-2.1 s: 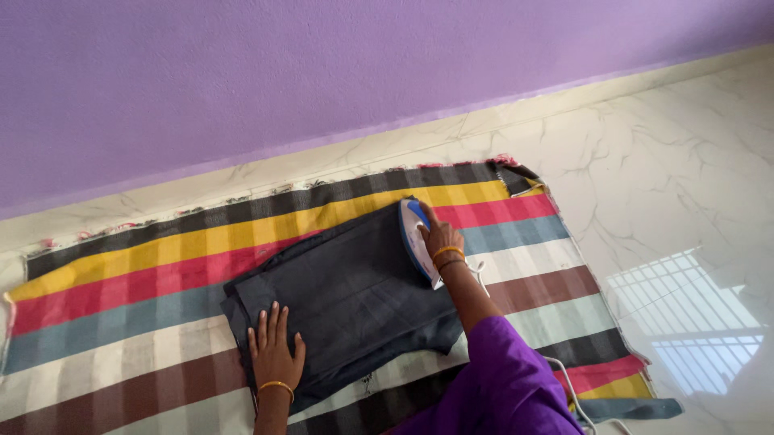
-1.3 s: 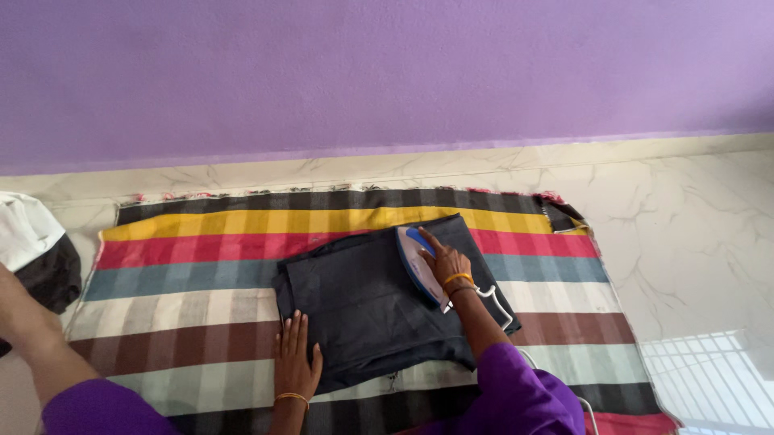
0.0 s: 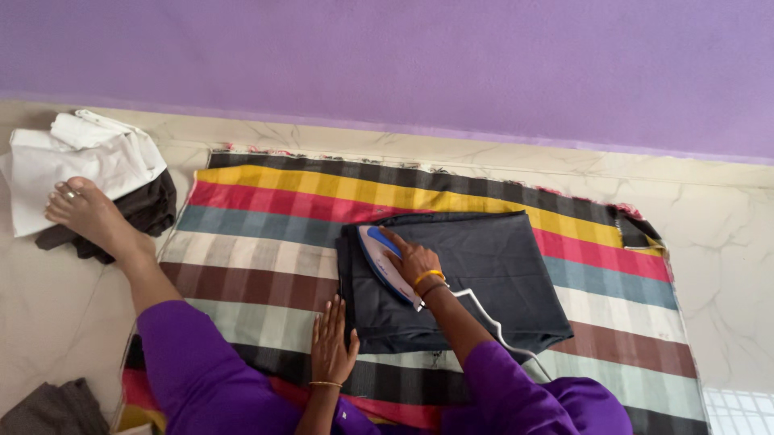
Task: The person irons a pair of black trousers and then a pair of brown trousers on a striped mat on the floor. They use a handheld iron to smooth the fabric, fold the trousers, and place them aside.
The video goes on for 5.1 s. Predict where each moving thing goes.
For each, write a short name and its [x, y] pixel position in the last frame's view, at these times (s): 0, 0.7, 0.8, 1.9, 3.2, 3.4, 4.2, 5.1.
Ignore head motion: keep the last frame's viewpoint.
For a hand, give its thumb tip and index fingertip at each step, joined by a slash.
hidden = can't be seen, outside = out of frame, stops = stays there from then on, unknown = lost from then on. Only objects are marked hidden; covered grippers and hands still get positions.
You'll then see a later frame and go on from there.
blue and white iron: [389, 263] [384, 339] [380, 329] [407, 351] [549, 292] [632, 334] [723, 430] [723, 430]
black trousers: [453, 282] [453, 282] [453, 282] [453, 282] [453, 282] [453, 282] [453, 282] [403, 286]
left hand: [353, 328]/[340, 301] [339, 330]/[335, 302] [335, 329]/[331, 302] [361, 333]/[360, 312] [355, 336]/[353, 329] [355, 336]/[353, 330] [372, 350]/[369, 318] [352, 313]/[343, 303]
right hand: [385, 252]/[384, 227] [385, 321]/[380, 289] [383, 311]/[379, 281] [410, 322]/[408, 289] [549, 276]/[558, 250] [624, 320]/[639, 293] [567, 315]/[584, 297] [366, 381]/[360, 338]

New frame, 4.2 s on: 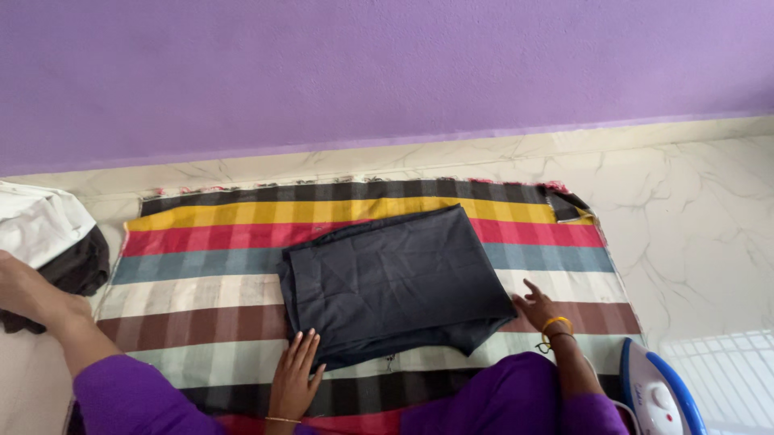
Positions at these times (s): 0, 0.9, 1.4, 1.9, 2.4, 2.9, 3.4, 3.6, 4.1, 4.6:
black trousers: [391, 285] [346, 294] [340, 300] [337, 310] [344, 306] [300, 339] outside [37, 230] stops
left hand: [324, 364]/[316, 333] [301, 332]/[294, 324] [303, 299]/[306, 295] [299, 315]/[272, 316] [319, 324]/[316, 317] [226, 353]/[225, 333] outside outside outside outside
right hand: [508, 293]/[521, 273] [315, 396]/[305, 354] [385, 341]/[399, 303] [377, 342]/[392, 298] [378, 332]/[393, 290] [373, 347]/[381, 310] [369, 354]/[373, 317] stops

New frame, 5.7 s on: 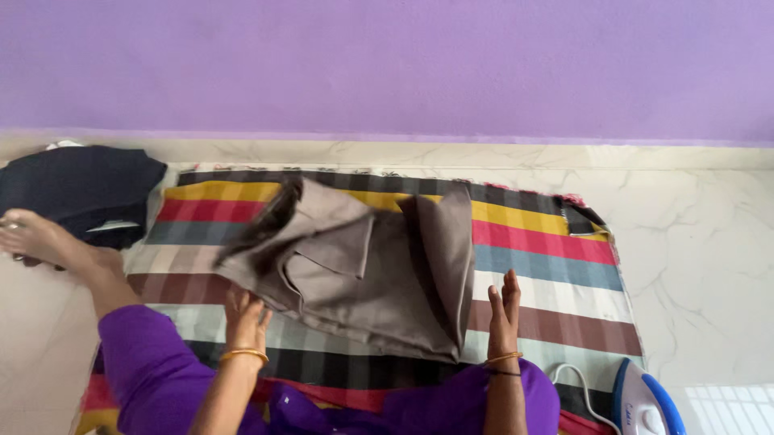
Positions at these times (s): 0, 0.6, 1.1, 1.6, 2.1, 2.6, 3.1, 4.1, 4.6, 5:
brown trousers: [357, 268] [403, 280] [413, 288] [435, 288] [437, 287] [413, 309] [378, 319] [371, 258] [346, 276] [300, 313]
left hand: [262, 302]/[232, 287] [371, 308]/[361, 266] [400, 330]/[388, 288] [330, 278]/[305, 252] [308, 264]/[286, 252] [185, 343]/[182, 329] [204, 352]/[201, 344] [240, 334]/[242, 338] [223, 368]/[225, 352] [141, 330]/[145, 325]
right hand: [493, 288]/[509, 269] [457, 309]/[467, 282] [495, 304]/[497, 288] [591, 299]/[602, 287] [576, 294]/[591, 285] [617, 259]/[662, 250] [475, 283]/[477, 253] [496, 260]/[515, 239] [441, 295]/[417, 278] [512, 245]/[517, 231]

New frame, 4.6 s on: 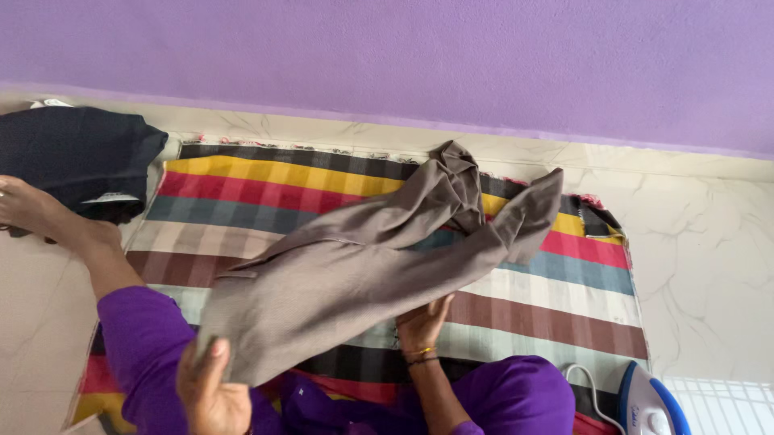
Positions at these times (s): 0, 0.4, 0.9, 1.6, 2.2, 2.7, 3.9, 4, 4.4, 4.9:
brown trousers: [363, 272] [310, 306] [391, 139] [382, 272] [384, 84] [370, 255] [360, 250] stops
left hand: [234, 363]/[236, 345] [138, 315]/[141, 309] [118, 113]/[124, 105] [224, 304]/[203, 309] [120, 54]/[112, 47] [190, 276]/[174, 277] [389, 331]/[401, 304] [389, 331]/[400, 303] [387, 329]/[398, 302] [392, 334]/[404, 305]
right hand: [453, 297]/[426, 276] [523, 250]/[528, 236] [743, 158]/outside [569, 324]/[582, 316] [737, 201]/[749, 192] [568, 318]/[607, 310] [480, 304]/[497, 266] [513, 291]/[540, 268] [585, 287]/[607, 280] [566, 322]/[596, 311]

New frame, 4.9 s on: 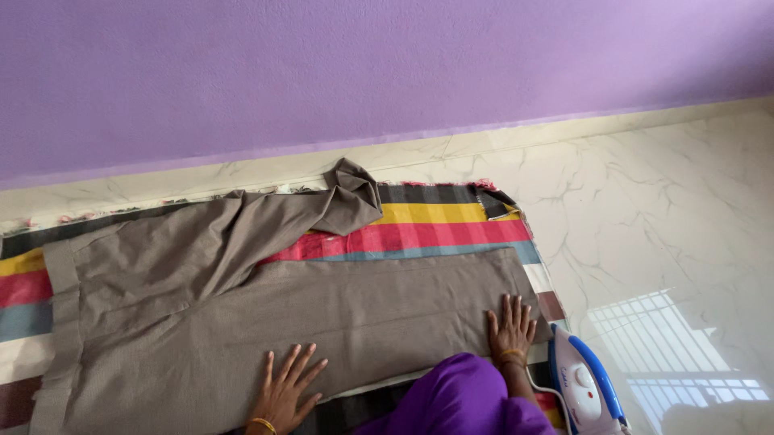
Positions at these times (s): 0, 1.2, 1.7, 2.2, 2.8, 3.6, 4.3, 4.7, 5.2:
blue and white iron: [584, 381] [440, 287] [173, 425] outside outside outside [298, 373] [237, 371] [94, 373]
left hand: [319, 393]/[322, 358] outside/[81, 429] outside outside outside outside [153, 404]/[137, 376] outside outside
right hand: [487, 307]/[509, 287] [467, 292]/[452, 265] [197, 406]/[159, 385] outside/[49, 409] outside/[112, 418] outside [294, 367]/[281, 342] [232, 373]/[217, 346] [70, 382]/[49, 355]

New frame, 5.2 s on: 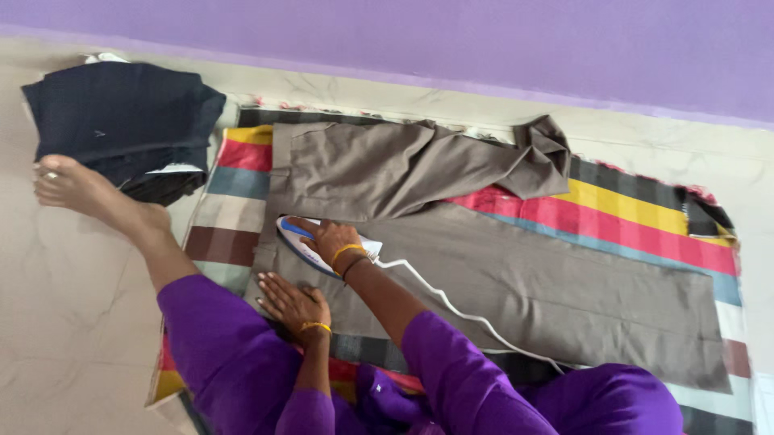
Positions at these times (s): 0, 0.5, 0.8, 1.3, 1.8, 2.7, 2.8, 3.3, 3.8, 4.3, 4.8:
blue and white iron: [314, 244] [529, 279] [621, 302] [584, 297] [704, 303] [764, 430] outside [689, 357] [726, 316] [744, 402] outside
left hand: [83, 174]/[59, 187] [321, 283]/[285, 268] [346, 274]/[316, 250] [485, 307]/[489, 278] [474, 305]/[476, 276] [466, 309]/[470, 280] [480, 315]/[489, 286] [461, 310]/[471, 284] [441, 314]/[449, 287] [451, 314]/[459, 286] [476, 336]/[474, 300]
right hand: [302, 244]/[293, 218] [525, 268]/[524, 243] [623, 284]/[631, 258] [585, 286]/[590, 262] [719, 287]/[742, 272] outside outside [700, 345]/[722, 324] [740, 302]/[765, 287] [769, 391]/outside outside

